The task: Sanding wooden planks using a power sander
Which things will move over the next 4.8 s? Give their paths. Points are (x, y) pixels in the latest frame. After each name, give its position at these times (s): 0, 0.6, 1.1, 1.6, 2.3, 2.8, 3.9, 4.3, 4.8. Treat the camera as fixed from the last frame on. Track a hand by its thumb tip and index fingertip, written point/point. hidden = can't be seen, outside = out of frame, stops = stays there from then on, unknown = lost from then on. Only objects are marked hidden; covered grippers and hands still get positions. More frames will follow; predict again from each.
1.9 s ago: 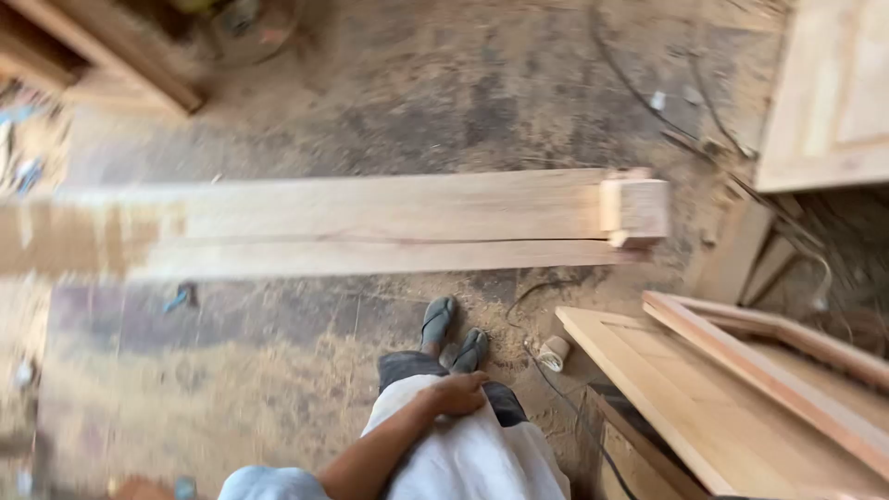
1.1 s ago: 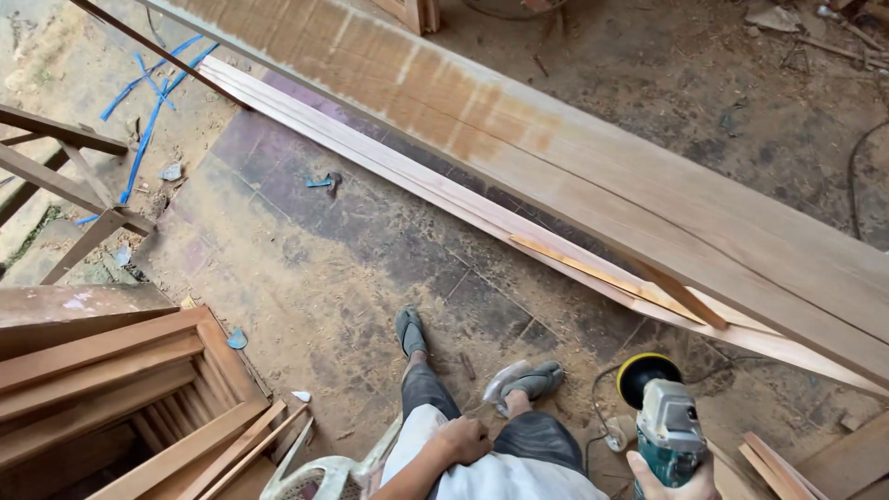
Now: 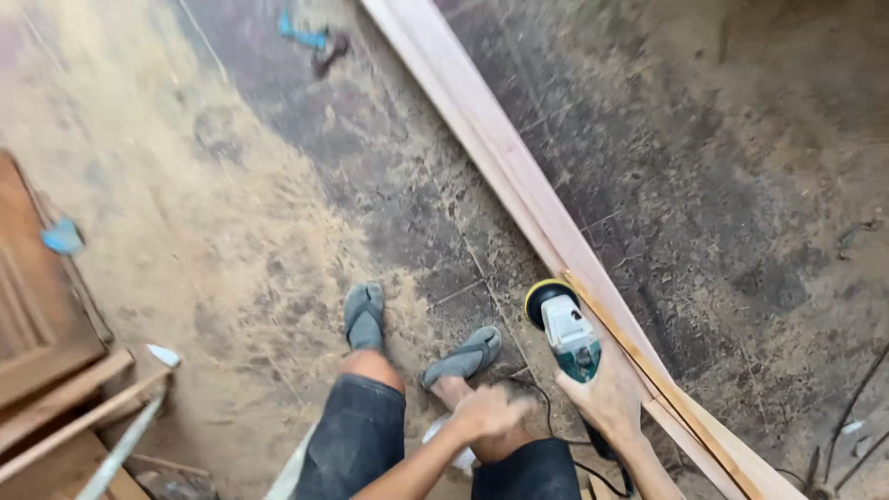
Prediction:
teal and silver power sander with yellow-rimmed disc: (574, 347) (537, 304) (554, 349) (576, 357) (578, 354) (592, 378) (622, 424) (614, 414) (583, 379)
left hand: (535, 401)/(507, 423) (526, 308)/(530, 319) (557, 352)/(544, 355) (581, 357)/(566, 360) (584, 354)/(574, 358) (597, 380)/(579, 380) (639, 422)/(620, 415) (630, 414)/(601, 412) (598, 380)/(582, 379)
right hand: (556, 368)/(591, 335) (524, 313)/(543, 310) (536, 350)/(553, 358) (564, 355)/(574, 363) (567, 354)/(575, 361) (578, 376)/(588, 387) (611, 419)/(626, 423) (602, 406)/(611, 413) (567, 380)/(582, 384)

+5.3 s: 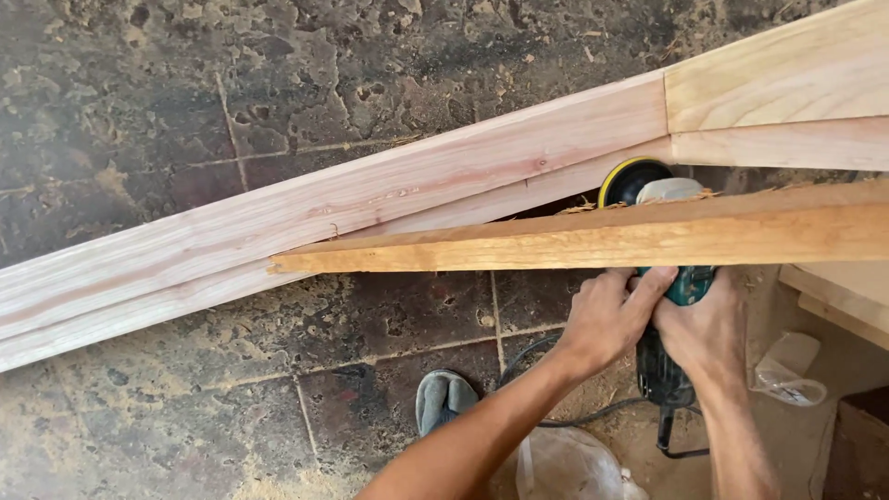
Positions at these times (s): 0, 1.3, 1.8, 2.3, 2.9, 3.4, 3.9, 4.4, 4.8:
teal and silver power sander with yellow-rimmed disc: (674, 271) (432, 319) hidden hidden (425, 354) (462, 318) (608, 284) (676, 263) (688, 262)
left hand: (667, 267)/(655, 289) (406, 339)/(433, 340) unknown
right hand: (646, 283)/(675, 276) (401, 353)/(454, 325) unknown

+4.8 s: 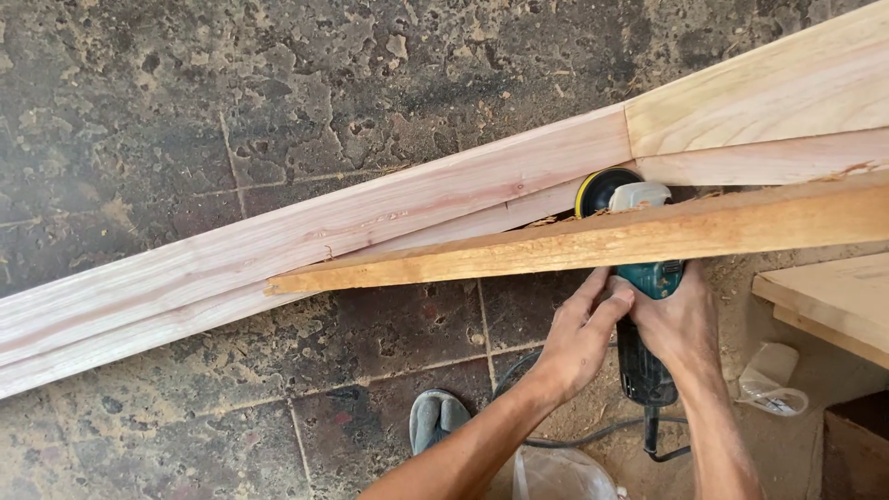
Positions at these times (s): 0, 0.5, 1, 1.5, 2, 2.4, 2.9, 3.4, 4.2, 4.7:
teal and silver power sander with yellow-rimmed disc: (646, 267) (555, 308) (430, 351) (356, 371) (272, 391) (179, 408) (239, 387) (269, 387) (253, 399) (342, 377)
left hand: (629, 290)/(611, 257) (528, 330)/(520, 297) (390, 372)/(402, 334) (310, 403)/(336, 359) (237, 421)/(267, 385) (133, 448)/(205, 416) (206, 415)/(252, 416) (224, 418)/(280, 413) (202, 446)/(272, 407) (301, 412)/(348, 399)
right hand: (613, 279)/(666, 253) (534, 328)/(578, 308) (412, 372)/(469, 345) (335, 398)/(397, 359) (250, 419)/(313, 379) (164, 436)/(232, 392) (221, 427)/(286, 375) (253, 423)/(318, 374) (245, 433)/(303, 377) (330, 408)/(394, 366)

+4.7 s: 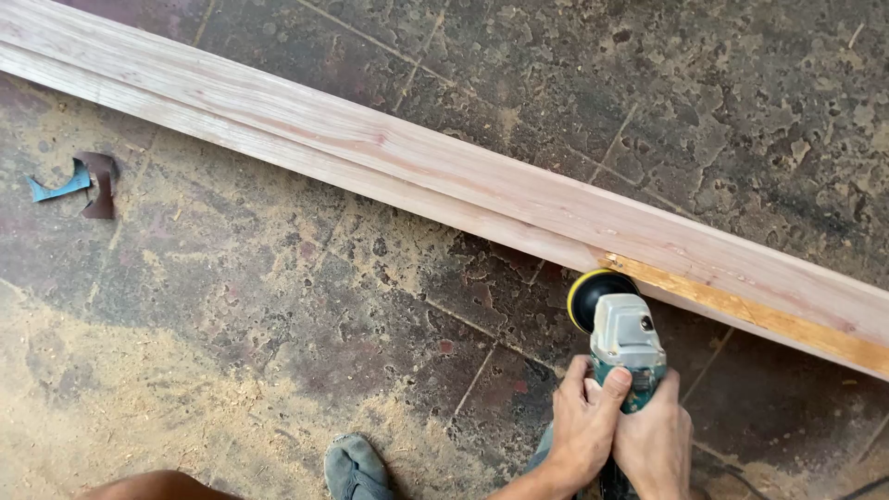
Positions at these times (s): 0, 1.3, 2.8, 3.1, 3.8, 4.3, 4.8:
teal and silver power sander with yellow-rimmed disc: (626, 364) (347, 217) (561, 317) (487, 291) (449, 276) (566, 326) (558, 331)
left hand: (626, 373)/(612, 383) (333, 238)/(363, 243) (553, 327)/(556, 342) (474, 300)/(494, 317) (433, 291)/(459, 313) (559, 334)/(554, 353) (548, 336)/(547, 349)
right hand: (592, 379)/(650, 383) (336, 266)/(379, 252) (530, 345)/(590, 326) (459, 312)/(515, 300) (422, 295)/(477, 289) (530, 350)/(593, 343) (520, 352)/(582, 354)

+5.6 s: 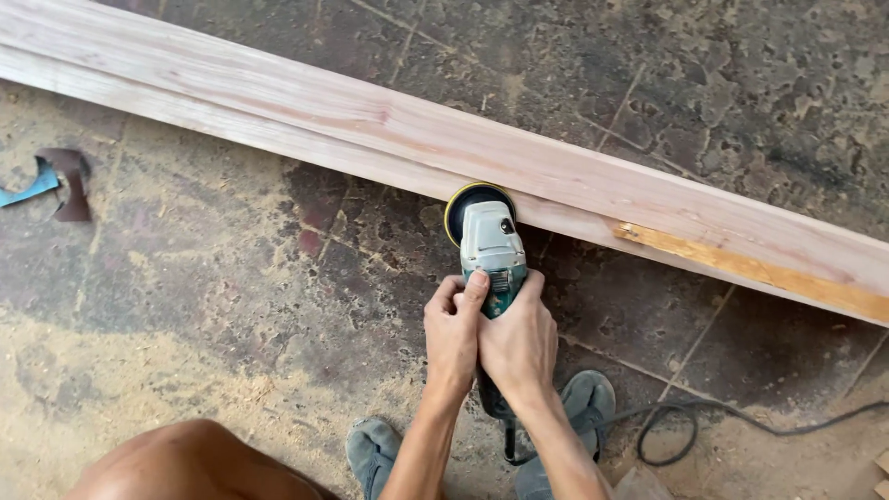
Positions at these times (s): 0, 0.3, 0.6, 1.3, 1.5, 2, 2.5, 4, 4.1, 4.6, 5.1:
teal and silver power sander with yellow-rimmed disc: (495, 272) (568, 292) (585, 303) (332, 215) (269, 190) (339, 222) (538, 300) outside outside outside outside
left hand: (481, 273)/(486, 289) (565, 302)/(554, 311) (586, 309)/(564, 318) (309, 222)/(339, 241) (249, 198)/(287, 215) (322, 228)/(351, 249) (525, 319)/(521, 336) (60, 282)/outside (63, 239)/(4, 253) (120, 254)/(19, 261) (7, 218)/(24, 240)
right hand: (471, 282)/(512, 281) (521, 310)/(578, 322) (539, 313)/(592, 330) (297, 246)/(357, 226) (236, 225)/(290, 199) (305, 252)/(367, 226) (520, 323)/(570, 322) outside outside outside outside

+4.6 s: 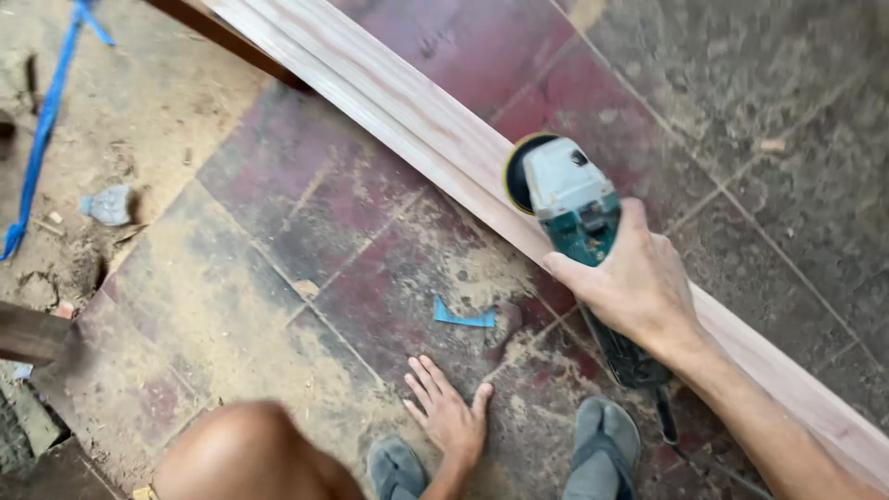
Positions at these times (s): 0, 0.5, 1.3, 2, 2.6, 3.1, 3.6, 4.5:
teal and silver power sander with yellow-rimmed disc: (581, 225) (568, 250) (487, 270) (493, 271) (551, 327) (539, 315) (545, 327) (623, 394)
left hand: (490, 382)/(422, 359) (468, 353)/(440, 350) (462, 265)/(502, 279) (473, 266)/(503, 280) (542, 323)/(563, 339) (524, 311)/(547, 320) (532, 324)/(552, 330) (625, 393)/(615, 410)
right hand: (552, 258)/(616, 220) (522, 282)/(612, 248) (456, 288)/(509, 276) (466, 288)/(517, 282) (527, 335)/(572, 334) (515, 323)/(560, 324) (521, 335)/(571, 329) (597, 398)/(642, 405)

